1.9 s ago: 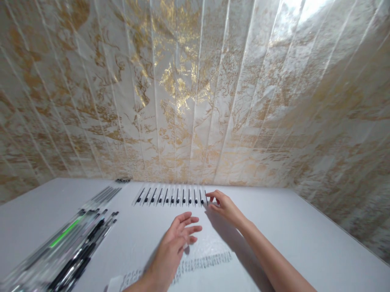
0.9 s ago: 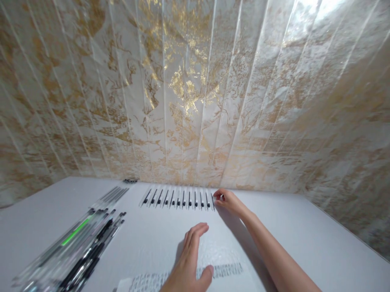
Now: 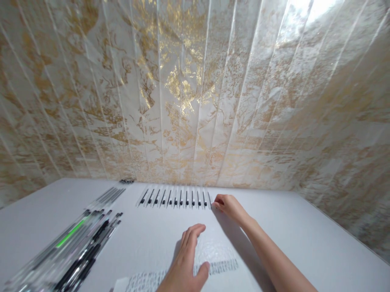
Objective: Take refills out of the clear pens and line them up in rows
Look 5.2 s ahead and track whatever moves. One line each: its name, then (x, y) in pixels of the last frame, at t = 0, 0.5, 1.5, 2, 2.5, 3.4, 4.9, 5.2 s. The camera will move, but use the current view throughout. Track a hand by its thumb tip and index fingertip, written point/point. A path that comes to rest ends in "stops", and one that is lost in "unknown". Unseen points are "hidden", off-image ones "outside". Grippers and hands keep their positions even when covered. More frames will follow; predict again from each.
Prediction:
right hand: (215, 204)/(215, 208) (217, 203)/(216, 206) (220, 208)/(214, 206) (219, 209)/(213, 208) (220, 208)/(216, 206) (216, 206)/(214, 206) (235, 220)/(235, 222) (232, 217)/(231, 236)

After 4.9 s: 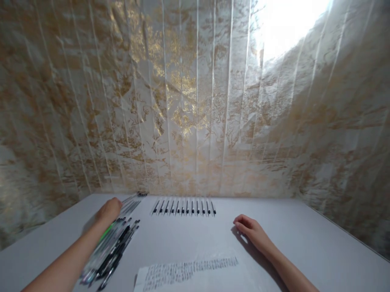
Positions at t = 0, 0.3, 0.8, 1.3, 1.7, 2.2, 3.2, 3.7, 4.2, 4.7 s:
clear pen barrel: hidden (175, 227) (202, 260) (200, 262) (202, 260) (201, 260) (201, 269) (203, 260) stops
right hand: (235, 223)/(236, 226) (230, 218)/(231, 238) (220, 238)/(229, 259) (216, 244)/(229, 262) (218, 241)/(227, 255) (216, 244)/(226, 254) (216, 245)/(220, 249) (217, 239)/(224, 255) (220, 240)/(227, 250) (208, 254)/(204, 256)

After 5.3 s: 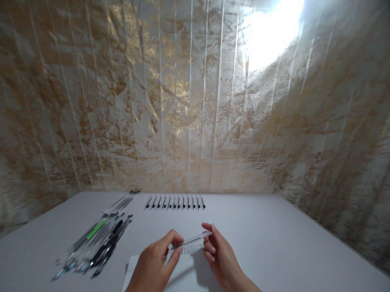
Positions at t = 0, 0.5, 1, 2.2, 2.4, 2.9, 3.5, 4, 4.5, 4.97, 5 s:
clear pen barrel: (191, 240) (186, 240) (194, 236) (210, 202) (209, 204) (208, 203) (207, 203) (206, 202) (207, 203) hidden hidden
black ink refill: hidden hidden (222, 215) (214, 200) (212, 201) (209, 205) (208, 203) (207, 204) (208, 205) hidden hidden
left hand: (180, 247)/(181, 252) (179, 242)/(177, 242) (177, 251)/(181, 253) (204, 239)/(208, 239) (203, 241)/(208, 241) (203, 240)/(208, 241) (203, 239)/(207, 241) (203, 239)/(208, 241) (203, 238)/(207, 239) (191, 214)/(189, 207) (190, 214)/(188, 207)
right hand: (213, 225)/(204, 227) (200, 238)/(200, 243) (237, 200)/(232, 208) (213, 203)/(213, 201) (212, 201)/(210, 200) (213, 204)/(208, 200) (208, 204)/(207, 199) (209, 204)/(207, 198) (210, 204)/(206, 199) (200, 207)/(196, 202) (198, 211)/(194, 206)

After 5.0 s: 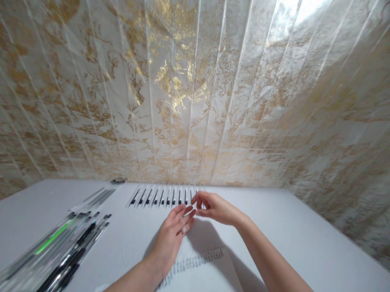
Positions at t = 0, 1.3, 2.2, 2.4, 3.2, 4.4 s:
black pen cap: hidden (189, 236) (189, 239) (189, 239) (225, 196) (210, 208)
right hand: (198, 213)/(192, 205) (216, 201)/(211, 195) (212, 200)/(208, 194) (211, 200)/(208, 194) (227, 204)/(218, 200) (214, 212)/(210, 207)

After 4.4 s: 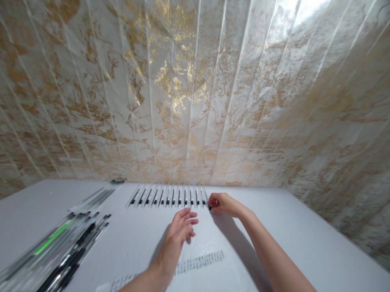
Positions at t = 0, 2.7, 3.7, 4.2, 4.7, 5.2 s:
clear pen barrel: hidden (190, 252) (188, 249) (187, 252) (188, 253) (185, 245)
left hand: (192, 222)/(190, 211) (178, 258)/(173, 274) (171, 260)/(170, 269) (171, 259)/(172, 269) (171, 260)/(168, 270) (171, 254)/(175, 261)
right hand: (213, 212)/(209, 207) (204, 236)/(215, 256) (204, 233)/(217, 254) (202, 237)/(217, 257) (204, 237)/(219, 254) (199, 246)/(194, 238)

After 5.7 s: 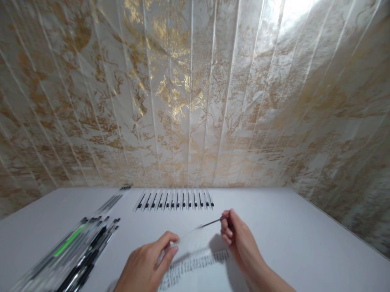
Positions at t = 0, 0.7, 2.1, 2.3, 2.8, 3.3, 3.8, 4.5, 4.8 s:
clear pen barrel: (182, 239) (206, 225) (218, 203) stops
black ink refill: (211, 222) (209, 229) (218, 200) stops
left hand: (176, 247)/(177, 249) (214, 238)/(213, 251) (215, 270)/(215, 264) (215, 270)/(215, 264) (214, 270)/(215, 263) (214, 270)/(215, 264) (215, 270)/(215, 263) (214, 271)/(215, 262) (214, 272)/(215, 260)
right hand: (232, 208)/(225, 217) (203, 217)/(210, 225) (221, 214)/(217, 208) (221, 213)/(217, 205) (219, 211)/(216, 203) (219, 211)/(215, 201) (218, 210)/(215, 201) (219, 210)/(214, 200) (218, 212)/(215, 197)

